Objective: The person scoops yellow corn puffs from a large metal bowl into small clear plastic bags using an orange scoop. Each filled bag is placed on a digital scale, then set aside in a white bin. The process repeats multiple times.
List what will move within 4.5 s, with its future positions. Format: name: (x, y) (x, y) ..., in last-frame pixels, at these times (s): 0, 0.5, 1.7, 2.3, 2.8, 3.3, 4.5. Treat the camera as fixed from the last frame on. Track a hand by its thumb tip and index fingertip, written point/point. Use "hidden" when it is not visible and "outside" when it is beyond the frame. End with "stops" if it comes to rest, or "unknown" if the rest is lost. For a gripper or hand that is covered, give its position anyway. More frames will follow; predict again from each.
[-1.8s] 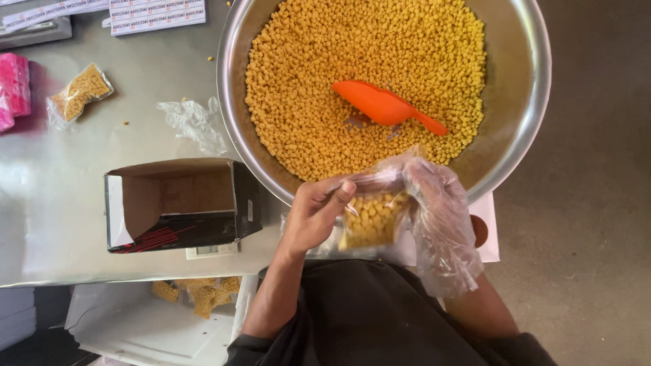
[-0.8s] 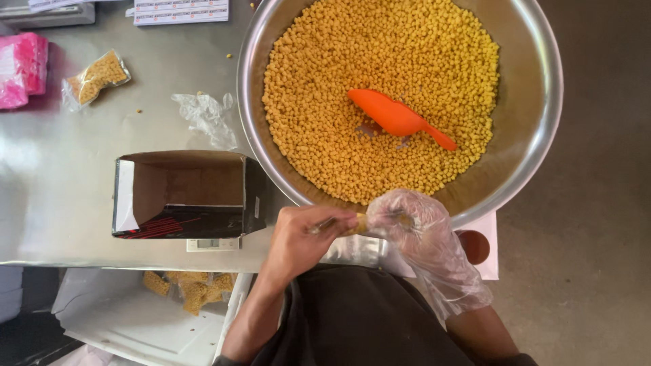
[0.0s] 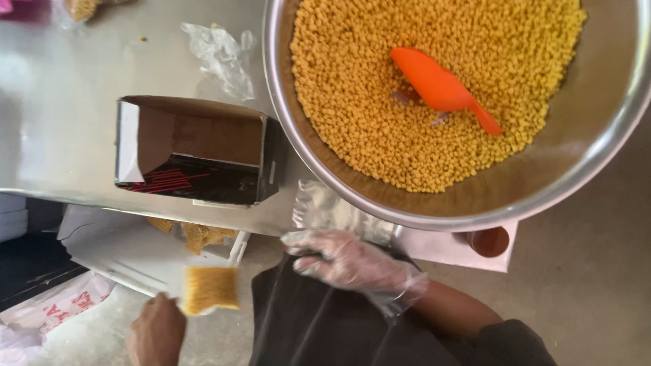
orange plastic scoop: (439, 86) (439, 86) (439, 86) (439, 86) (439, 86) (439, 86) (423, 95)
small clear plastic bag: hidden (359, 225) (377, 248) (396, 179) (381, 185) (399, 72) (361, 139)
left hand: (188, 295)/(180, 304) (394, 226)/(377, 205) (387, 270)/(372, 266) (420, 210)/(407, 217) (413, 207)/(409, 208) (388, 131)/(387, 132) (369, 172)/(352, 103)
right hand: (301, 266)/(292, 247) (456, 195)/(459, 179) (384, 262)/(379, 260) (426, 218)/(425, 208) (394, 188)/(384, 173) (380, 87)/(390, 51) (454, 120)/(452, 109)

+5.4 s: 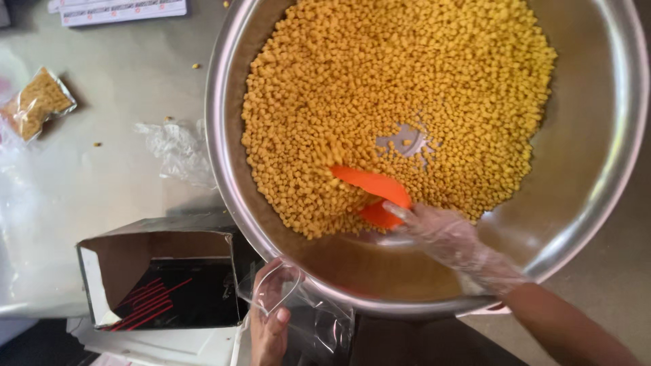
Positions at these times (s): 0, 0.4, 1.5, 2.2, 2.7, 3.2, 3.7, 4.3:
orange plastic scoop: (384, 195) (583, 85) (446, 92) (409, 149) (514, 162) (539, 154) (547, 151) (558, 147)
small clear plastic bag: (303, 310) (294, 305) (293, 294) (303, 286) (343, 152) (369, 147) (383, 146) (391, 141)
left hand: (285, 313)/(280, 259) (276, 314)/(267, 257) (278, 307)/(257, 255) (318, 307)/(268, 249) (376, 187)/(368, 130) (401, 187)/(387, 124) (409, 187)/(400, 123) (412, 178)/(387, 122)
right hand: (411, 225)/(397, 207) (585, 137)/(591, 110) (480, 98)/(475, 95) (435, 163)/(440, 154) (586, 184)/(599, 168) (641, 182)/outside outside outside

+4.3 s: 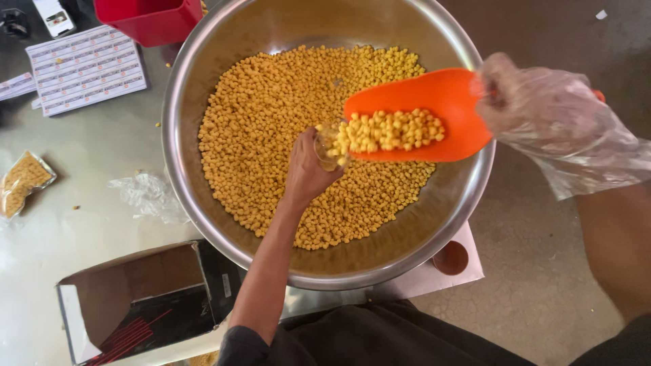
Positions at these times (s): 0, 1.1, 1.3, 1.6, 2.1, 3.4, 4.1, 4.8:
orange plastic scoop: (437, 115) (343, 124) stops
small clear plastic bag: (329, 149) (338, 216) (342, 212) (345, 189) (306, 167) (146, 267) (146, 267) (138, 302)
left hand: (344, 167)/(311, 127) (338, 197)/(339, 193) (353, 206)/(339, 181) (356, 231)/(331, 164) (299, 332)/(288, 312) outside outside outside
right hand: (485, 96)/(491, 85) (364, 161)/(362, 141) (366, 177)/(362, 151) (363, 194)/(361, 189) (306, 185)/(304, 181) (228, 202)/(233, 201) (136, 247)/(130, 238) (134, 330)/(127, 328)

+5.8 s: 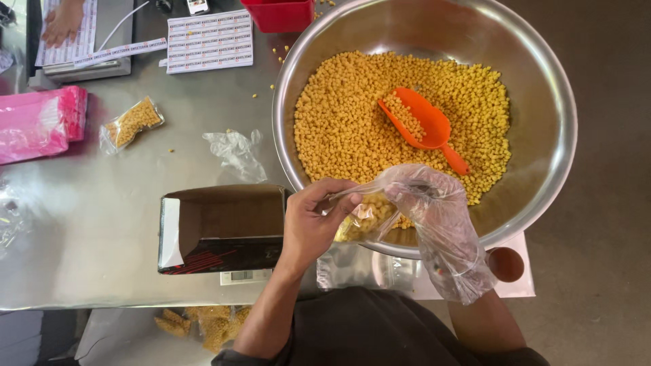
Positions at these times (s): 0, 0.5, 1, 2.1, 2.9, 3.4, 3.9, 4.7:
small clear plastic bag: (366, 212) (363, 213) (358, 215) (347, 240) (244, 292) outside hidden hidden
left hand: (358, 197)/(354, 188) (355, 194)/(351, 190) (345, 199)/(349, 189) (337, 235)/(332, 223) (197, 319)/(177, 315) outside (346, 308)/(344, 292) (392, 256)/(385, 255)
right hand: (389, 192)/(390, 181) (381, 196)/(381, 183) (385, 192)/(381, 181) (360, 231)/(363, 225) (233, 279)/(241, 276) outside/(140, 359) (307, 315)/(310, 303) (439, 292)/(439, 286)

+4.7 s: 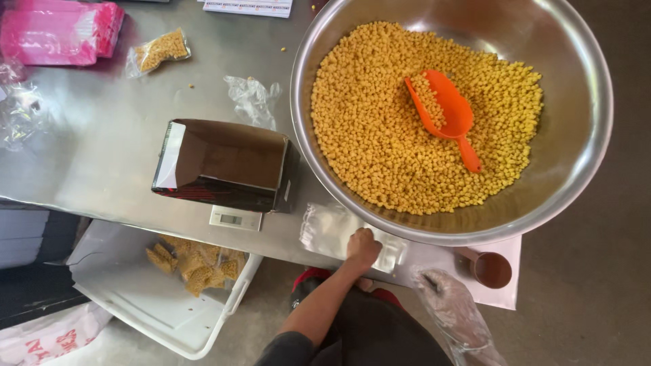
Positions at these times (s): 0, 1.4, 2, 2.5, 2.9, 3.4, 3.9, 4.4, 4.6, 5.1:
small clear plastic bag: (354, 238) (373, 264) (386, 272) (373, 274) (381, 284) (387, 287) (388, 269) (348, 242) (358, 243) (348, 278)
left hand: (380, 238)/(374, 236) (389, 289)/(387, 281) (389, 277)/(380, 275) (366, 273)/(365, 277) (390, 302)/(378, 293) (392, 315)/(383, 308) (389, 279)/(379, 285) (391, 297)/(391, 291) (383, 294)/(383, 286) (376, 319)/(405, 271)
right hand: (417, 281)/(420, 277) (385, 279)/(379, 265) (402, 279)/(379, 273) (395, 287)/(376, 273) (386, 298)/(375, 288) (395, 309)/(386, 313) (395, 289)/(395, 287) (381, 286)/(374, 269) (372, 254)/(359, 241) (355, 296)/(337, 280)

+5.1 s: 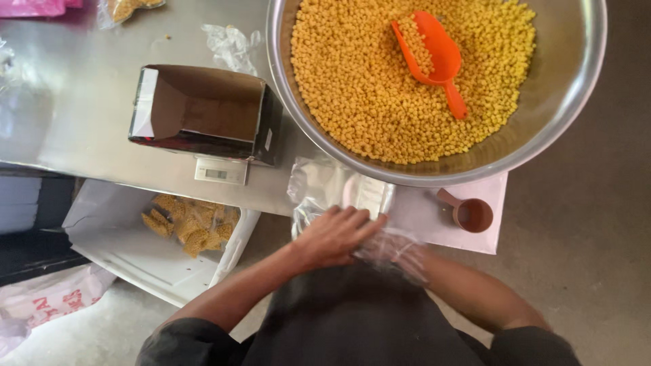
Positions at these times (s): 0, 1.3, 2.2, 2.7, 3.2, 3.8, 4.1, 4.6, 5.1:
orange plastic scoop: (432, 57) (481, 74) (524, 62) (559, 25) (571, 23) (562, 29) (554, 35) (451, 115) (514, 63)
small clear plastic bag: (328, 220) (321, 201) (370, 68) (400, 59) (407, 61) (419, 59) (419, 60) (375, 51) (385, 62)
left hand: (356, 258)/(383, 211) (327, 224)/(330, 181) (391, 94)/(387, 37) (419, 90)/(418, 25) (426, 90)/(426, 17) (428, 90)/(431, 26) (425, 86)/(426, 28) (388, 77)/(369, 7) (391, 88)/(383, 27)
right hand: (333, 234)/(317, 222) (525, 71)/(533, 84) (566, 58)/(570, 79) (624, 15)/(630, 12) (649, 22)/outside outside outside (505, 133)/(490, 115) (555, 60)/(560, 69)

